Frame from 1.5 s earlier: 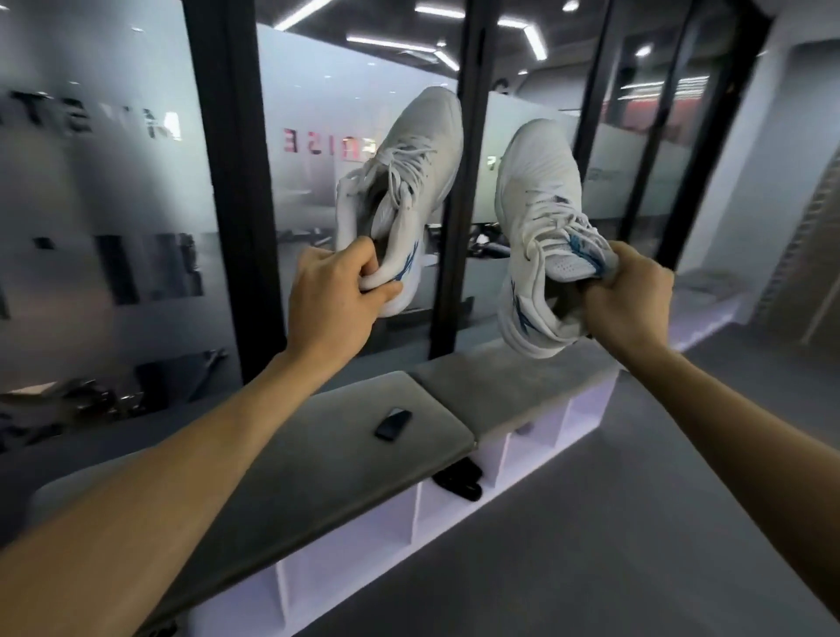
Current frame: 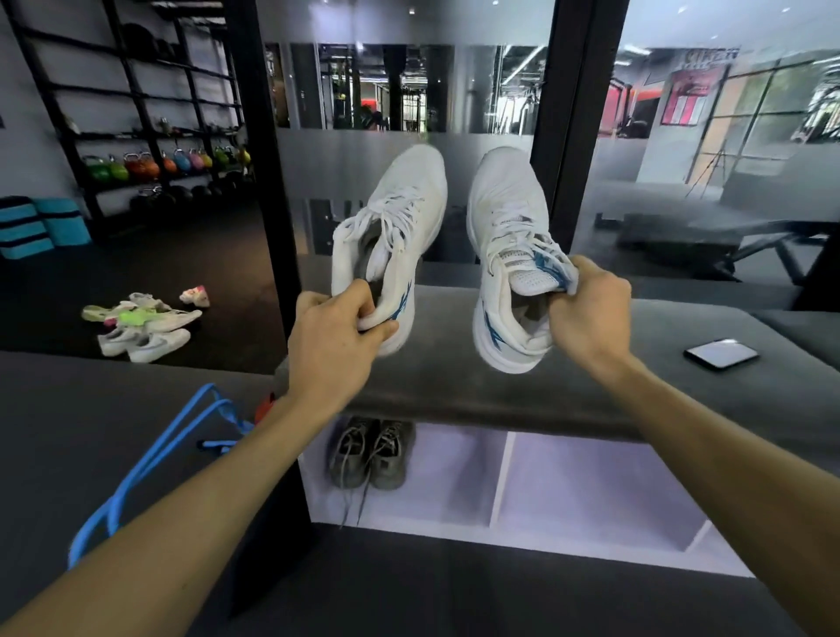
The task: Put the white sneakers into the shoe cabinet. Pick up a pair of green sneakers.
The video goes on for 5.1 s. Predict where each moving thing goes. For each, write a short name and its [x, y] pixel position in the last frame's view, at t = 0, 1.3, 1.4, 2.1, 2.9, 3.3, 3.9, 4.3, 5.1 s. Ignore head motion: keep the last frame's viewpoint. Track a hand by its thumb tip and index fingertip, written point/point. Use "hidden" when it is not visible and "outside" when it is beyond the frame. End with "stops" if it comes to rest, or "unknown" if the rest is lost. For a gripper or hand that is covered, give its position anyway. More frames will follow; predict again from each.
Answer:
white sneaker with blue stripes: [394, 243] [389, 502] [396, 491] [420, 448] [426, 448] [426, 447] [425, 457] stops
white sneaker with blue stripes: [514, 256] [463, 516] [462, 506] [456, 464] [457, 460] [453, 459] [460, 466] stops
left hand: [396, 325]/[365, 323] [390, 557]/[375, 556] [396, 541]/[384, 537] [427, 465]/[420, 462] [433, 472]/[425, 459] [438, 467]/[426, 451] [440, 479]/[429, 456] [437, 425]/[425, 389] [451, 199]/[433, 163]
right hand: [569, 295]/[551, 270] [491, 539]/[482, 524] [486, 526]/[480, 513] [470, 467]/[468, 461] [463, 456]/[464, 441] [452, 450]/[454, 432] [448, 463]/[449, 440] [455, 409]/[457, 383] [469, 189]/[470, 159]

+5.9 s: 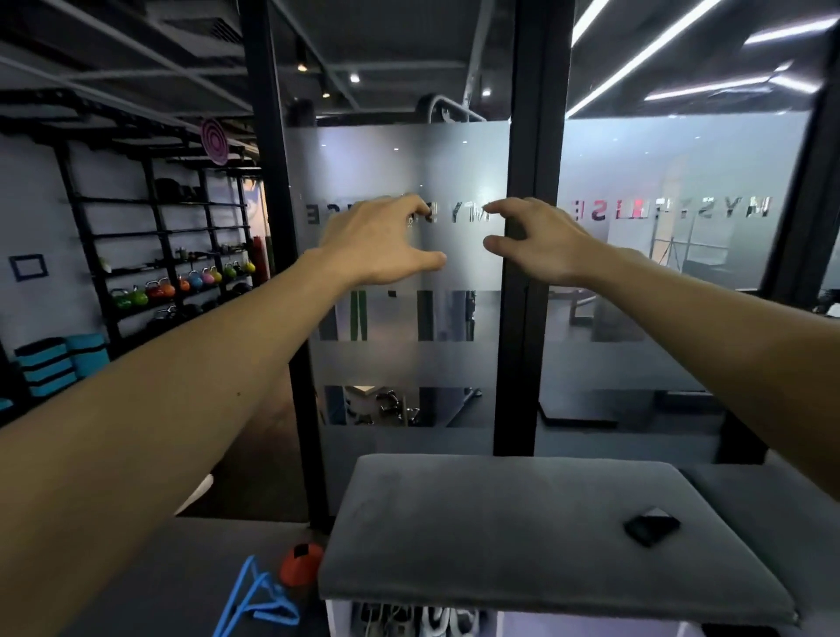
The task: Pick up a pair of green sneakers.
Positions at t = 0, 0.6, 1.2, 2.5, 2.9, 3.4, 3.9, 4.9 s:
left hand: [450, 253]/[431, 207] [237, 330]/[201, 243] outside outside outside [20, 261]/[20, 250] [67, 268]/[73, 261] [135, 286]/[142, 282]
right hand: [487, 237]/[485, 204] [360, 292]/[355, 228] outside outside outside/[6, 241] [51, 253]/[61, 244] [95, 262]/[107, 256] [158, 285]/[168, 282]

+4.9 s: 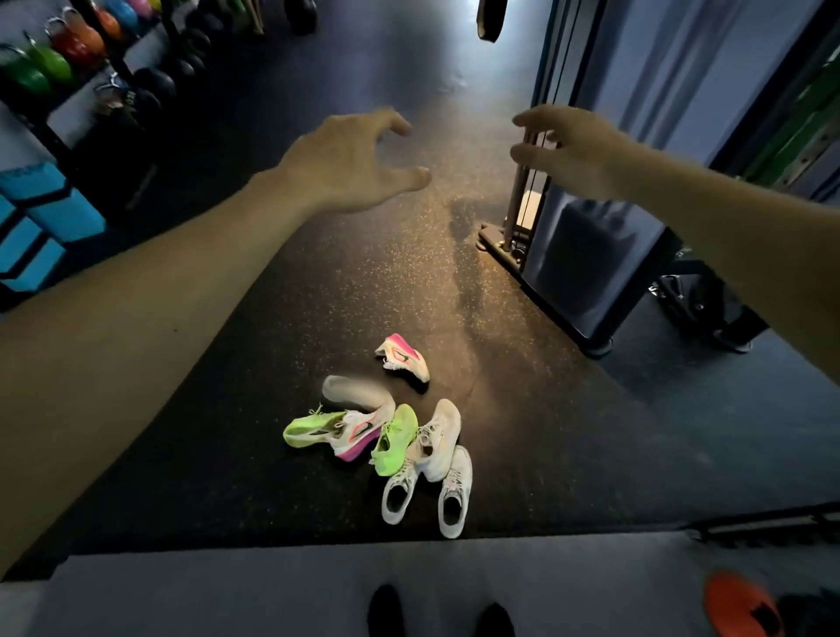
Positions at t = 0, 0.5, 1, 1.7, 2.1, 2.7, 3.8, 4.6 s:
neon green sneaker: [312, 429] [312, 429] [312, 429] [312, 429] [312, 429] [314, 440] [288, 365] outside
neon green sneaker: [394, 440] [394, 440] [394, 440] [394, 440] [394, 440] [393, 437] [373, 370] [279, 17]
left hand: [430, 172]/[407, 125] [353, 186]/[341, 152] [322, 263]/[313, 243] [330, 385]/[326, 379] [328, 409]/[328, 408] [317, 435]/[304, 435] [300, 392]/[296, 387] [168, 110]/[135, 90]
right hand: [512, 147]/[515, 115] [424, 169]/[431, 145] [369, 249]/[374, 234] [368, 396]/[370, 388] [370, 440]/[373, 435] [364, 462]/[383, 458] [353, 409]/[361, 401] [260, 124]/[254, 103]

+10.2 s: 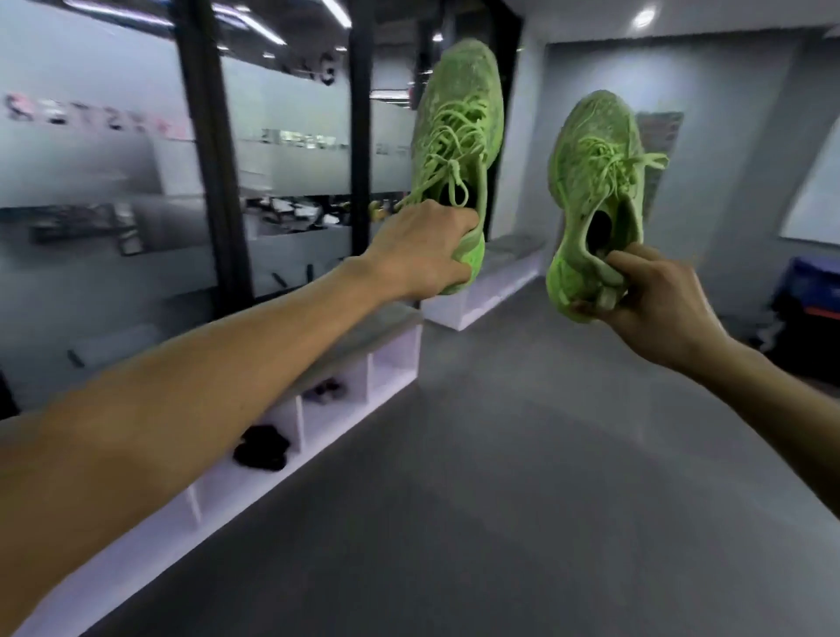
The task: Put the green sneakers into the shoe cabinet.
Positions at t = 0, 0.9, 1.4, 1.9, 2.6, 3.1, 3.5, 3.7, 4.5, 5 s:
neon green sneaker: [455, 155] outside outside outside [11, 615] [42, 609] [33, 584] [29, 581] stops
neon green sneaker: [597, 200] [103, 187] [0, 315] [46, 437] [95, 560] [99, 568] [83, 554] [76, 554] [69, 558] [64, 559]
left hand: [464, 269]/[454, 249] outside outside outside outside outside/[54, 636] [55, 603]/[50, 597] [49, 600]/[47, 591] [48, 593]/[45, 586] [56, 592]/[39, 580]
right hand: [582, 310]/[615, 299] [135, 284]/[150, 263] [33, 396]/[46, 380] [75, 496]/[77, 489] [114, 611]/[119, 603] [118, 599]/[116, 595] [89, 586]/[86, 572] [83, 582]/[77, 568] [72, 578]/[66, 567] [76, 576]/[64, 558]

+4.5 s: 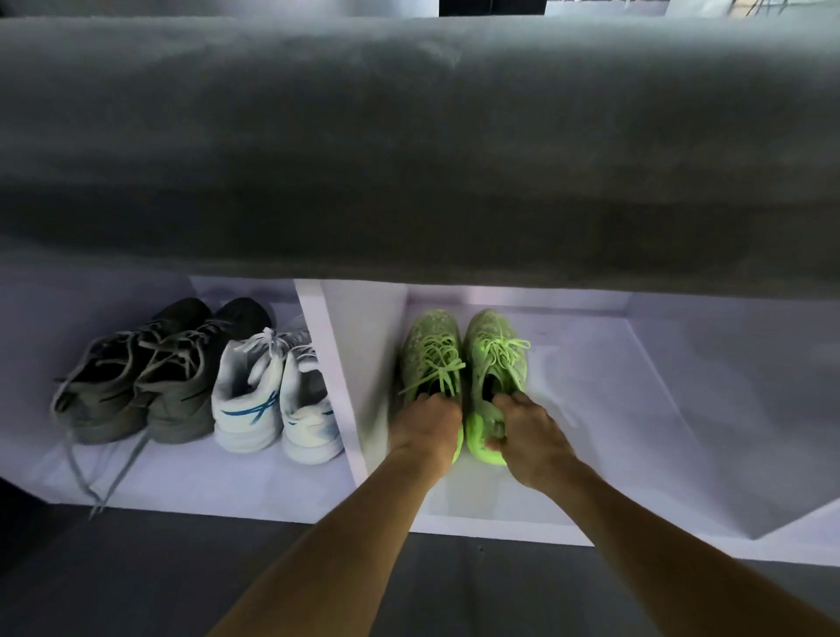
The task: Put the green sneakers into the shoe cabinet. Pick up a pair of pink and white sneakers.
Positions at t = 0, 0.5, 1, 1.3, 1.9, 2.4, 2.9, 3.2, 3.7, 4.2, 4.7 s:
neon green sneaker: [432, 374] [433, 374] [434, 395] [434, 395] [434, 395] [434, 395] [434, 395] [434, 395] hidden hidden hidden
left hand: [448, 426]/[448, 406] [470, 456]/[453, 394] [562, 479]/[518, 333] unknown
right hand: [490, 431]/[489, 396] [512, 446]/[505, 383] [610, 475]/[578, 328] unknown

